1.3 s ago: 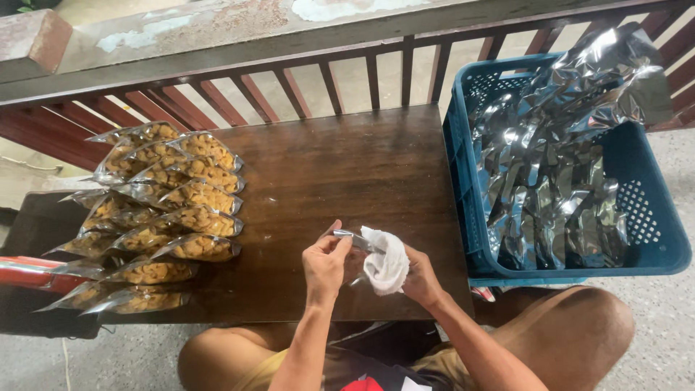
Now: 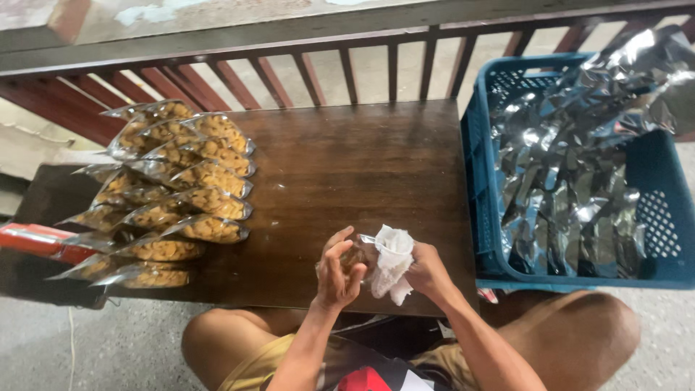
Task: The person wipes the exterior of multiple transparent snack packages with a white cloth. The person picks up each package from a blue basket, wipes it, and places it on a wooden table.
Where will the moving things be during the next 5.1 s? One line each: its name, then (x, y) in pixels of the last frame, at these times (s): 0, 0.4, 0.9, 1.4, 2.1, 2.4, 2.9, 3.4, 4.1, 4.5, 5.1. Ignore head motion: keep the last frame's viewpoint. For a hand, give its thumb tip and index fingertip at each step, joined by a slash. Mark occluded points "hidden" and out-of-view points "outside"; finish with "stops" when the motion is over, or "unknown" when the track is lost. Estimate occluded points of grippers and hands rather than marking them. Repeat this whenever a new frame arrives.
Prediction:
white cloth: (392, 262) (371, 277) (465, 245) (452, 247) (626, 238) (602, 234) (422, 229) (419, 229) (412, 248) (404, 252) (394, 252)
clear and foil snack package: (357, 257) (289, 269) (204, 239) (211, 236) stops
clear and foil snack package: (655, 105) (655, 105) (655, 105) (655, 105) (654, 91) (656, 129) (422, 223) (405, 248) (356, 254) (370, 254) (366, 246)
left hand: (365, 264)/(352, 246) (311, 268)/(292, 255) (230, 242)/(196, 247) (444, 217)/(454, 236) (633, 102)/(666, 88) (580, 141)/(584, 132) (406, 236)/(414, 221) (390, 243)/(393, 233) (366, 249)/(355, 214) (373, 264)/(368, 232) (360, 227)/(353, 212)
right hand: (387, 259)/(384, 247) (376, 282)/(371, 266) (455, 229)/(456, 211) (475, 226)/(475, 208) (608, 222)/(615, 202) (554, 220)/(585, 199) (404, 242)/(416, 217) (390, 250)/(402, 223) (393, 257)/(386, 238) (389, 256)/(384, 238) (397, 251)/(394, 227)

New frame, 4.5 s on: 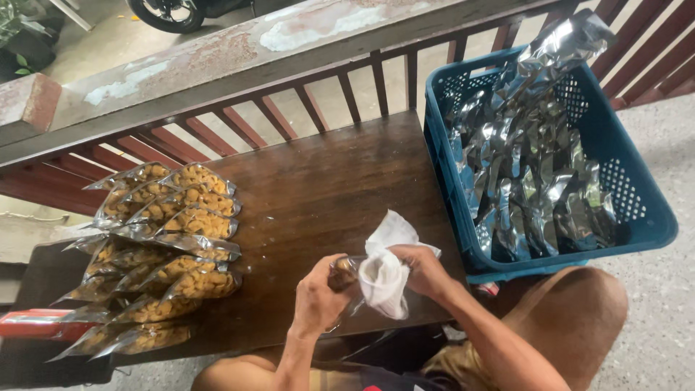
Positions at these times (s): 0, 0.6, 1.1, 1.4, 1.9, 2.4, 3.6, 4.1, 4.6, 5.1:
white cloth: (387, 272) (380, 273) (375, 291) (376, 284) (379, 284) (379, 287) (380, 287) (386, 290) (362, 316) (482, 236)
clear and foil snack package: (347, 280) (347, 273) (351, 271) (346, 273) (345, 275) (343, 276) (345, 291) (349, 300) (255, 327) (207, 311)
left hand: (359, 288)/(348, 258) (342, 254)/(334, 242) (343, 254)/(343, 249) (347, 258)/(348, 258) (346, 264)/(343, 263) (341, 266)/(340, 264) (357, 286)/(358, 277) (354, 302)/(318, 283) (273, 318)/(244, 312) (249, 304)/(244, 313)
right hand: (373, 277)/(365, 261) (383, 271)/(376, 249) (374, 286)/(365, 253) (376, 280)/(365, 257) (374, 283)/(368, 261) (374, 285)/(368, 264) (382, 289)/(377, 262) (378, 287)/(372, 268) (372, 297)/(362, 286) (493, 221)/(481, 202)

